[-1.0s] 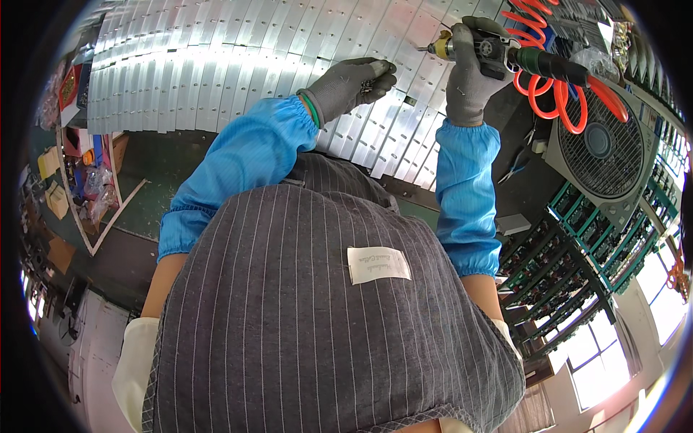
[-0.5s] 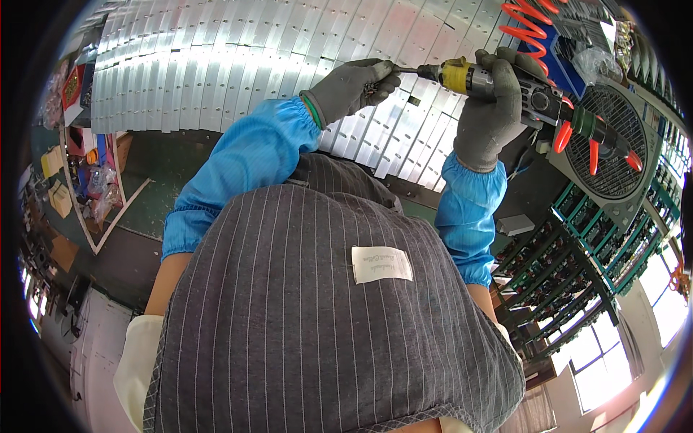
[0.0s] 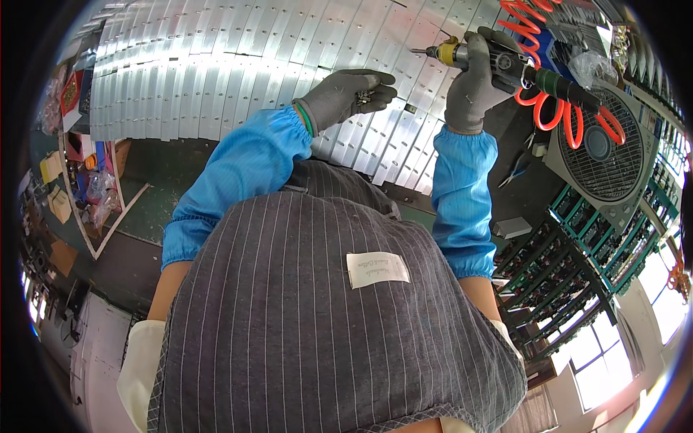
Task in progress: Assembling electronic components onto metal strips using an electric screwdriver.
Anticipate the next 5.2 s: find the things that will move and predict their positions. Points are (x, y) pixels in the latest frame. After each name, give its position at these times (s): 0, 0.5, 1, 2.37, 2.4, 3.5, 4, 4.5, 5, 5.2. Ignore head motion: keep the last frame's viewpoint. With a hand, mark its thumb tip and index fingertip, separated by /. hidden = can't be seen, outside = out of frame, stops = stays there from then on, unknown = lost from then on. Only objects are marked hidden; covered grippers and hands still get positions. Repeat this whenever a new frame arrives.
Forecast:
black and yellow power screwdriver: (500, 67) (470, 51) (486, 85) (454, 46) (448, 43) (499, 86) (478, 43) (462, 35) (483, 57) (489, 60)
red coiled air hose: (536, 65) (524, 65) (524, 48) (516, 54) (511, 47) (521, 23) (525, 2) outside outside outside
handful of small screws: (363, 97) (356, 99) (349, 90) (348, 99) (346, 99) (344, 93) (339, 88) (340, 83) stops
left hand: (376, 78)/(391, 83) (366, 81)/(377, 80) (353, 59)/(364, 68) (364, 76)/(375, 78) (360, 75)/(371, 76) (357, 61)/(363, 80) (348, 63)/(362, 69) (351, 55)/(362, 58) stops
right hand: (476, 41)/(490, 36) (435, 32)/(453, 29) (445, 63)/(465, 49) (423, 27)/(442, 19) (414, 25)/(434, 17) (473, 57)/(488, 46) (451, 16)/(467, 10) (425, 14)/(444, 2) (441, 28)/(468, 13) (449, 33)/(477, 18)

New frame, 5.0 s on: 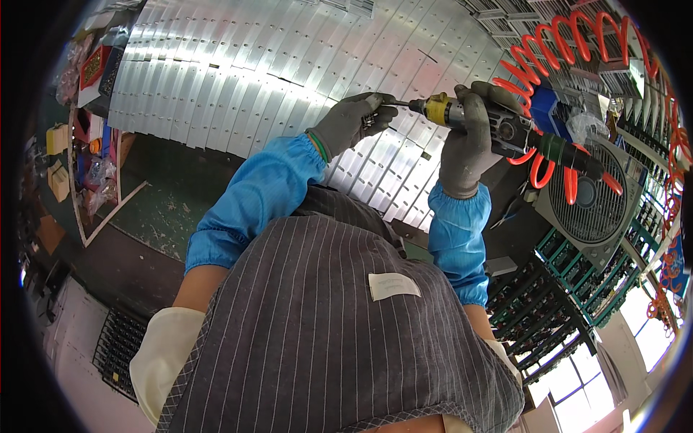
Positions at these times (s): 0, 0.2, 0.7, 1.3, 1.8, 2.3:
black and yellow power screwdriver: (500, 128) (505, 130) (503, 119) (473, 94) (449, 78) hidden
red coiled air hose: (527, 67) (531, 67) (524, 63) (522, 64) (540, 49) (649, 136)
left hand: (380, 95)/(392, 101) (379, 97)/(392, 103) (383, 96)/(392, 112) (384, 104)/(395, 116) (375, 102)/(387, 112) (275, 128)/(291, 134)
right hand: (472, 99)/(495, 88) (477, 104)/(501, 93) (475, 91)/(489, 80) (443, 67)/(460, 60) (417, 68)/(433, 58) unknown

